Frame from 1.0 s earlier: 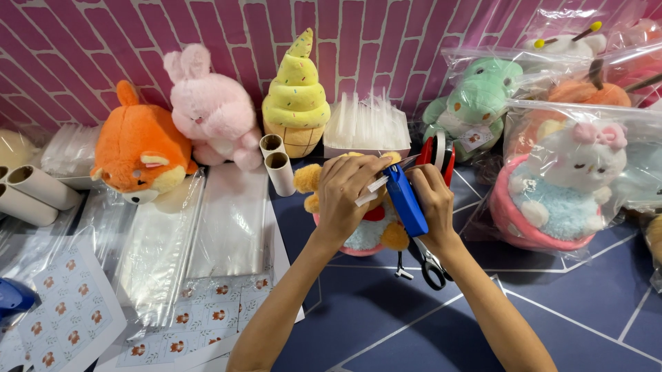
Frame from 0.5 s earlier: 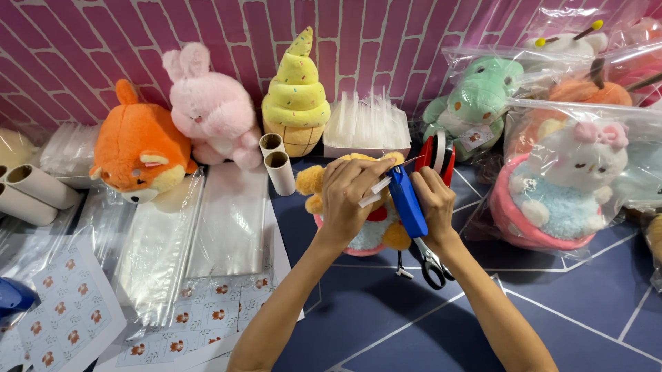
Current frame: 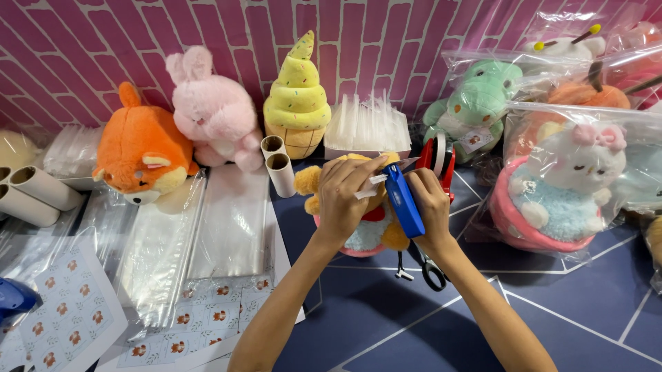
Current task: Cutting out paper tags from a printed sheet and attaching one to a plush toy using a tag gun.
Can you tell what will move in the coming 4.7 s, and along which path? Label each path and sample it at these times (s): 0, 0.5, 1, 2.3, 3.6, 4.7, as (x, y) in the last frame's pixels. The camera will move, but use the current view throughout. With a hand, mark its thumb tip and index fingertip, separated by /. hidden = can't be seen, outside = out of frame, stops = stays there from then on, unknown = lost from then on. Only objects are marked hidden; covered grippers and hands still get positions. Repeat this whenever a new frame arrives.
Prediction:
yellow plush dog with red bow in pink cup: (358, 208) (355, 206) (348, 203) (353, 207) (348, 208) (336, 215)
blue tag gun: (404, 202) (399, 201) (395, 207) (549, 240) (486, 261) (494, 271)
small printed paper tag: (407, 163) (401, 166) (380, 153) (378, 157) (381, 162) (374, 184)
left hand: (375, 170)/(386, 160) (372, 168)/(376, 158) (354, 158)/(356, 150) (350, 175)/(348, 154) (333, 207)/(332, 150) (331, 206)/(311, 142)
right hand: (387, 193)/(400, 186) (383, 199)/(394, 184) (384, 203)/(394, 193) (536, 239)/(539, 222) (491, 264)/(507, 261) (368, 173)/(380, 142)

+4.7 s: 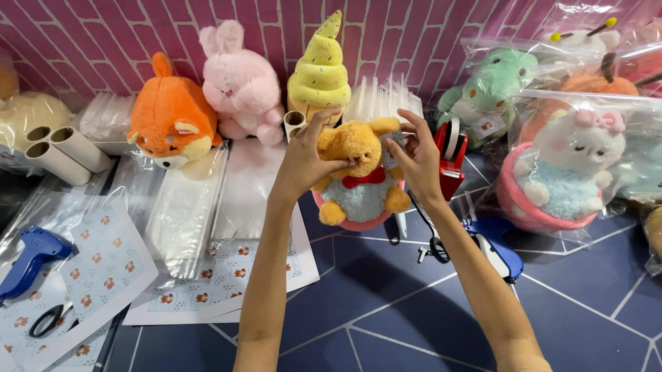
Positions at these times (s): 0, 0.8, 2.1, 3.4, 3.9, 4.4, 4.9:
yellow plush dog with red bow in pink cup: (359, 176) (363, 173) (348, 170) (352, 167) (360, 152) (372, 134) (375, 129)
small printed paper tag: (394, 151) (403, 149) (380, 135) (386, 136) (396, 124) (408, 106) (412, 105)
white lint roller with pale blue handle: (398, 198) (398, 198) (402, 189) (437, 177) (442, 181) stops
left hand: (356, 166)/(343, 104) (336, 127)/(316, 97) (327, 125)/(317, 129) (331, 125)/(322, 123) (340, 108)/(334, 106) (358, 87)/(347, 90) (356, 125)/(341, 111)
right hand: (390, 141)/(403, 111) (378, 140)/(386, 131) (399, 205)/(408, 203) (436, 195)/(444, 194) (418, 159)/(430, 147) (394, 137)/(396, 132) (403, 135)/(399, 132)

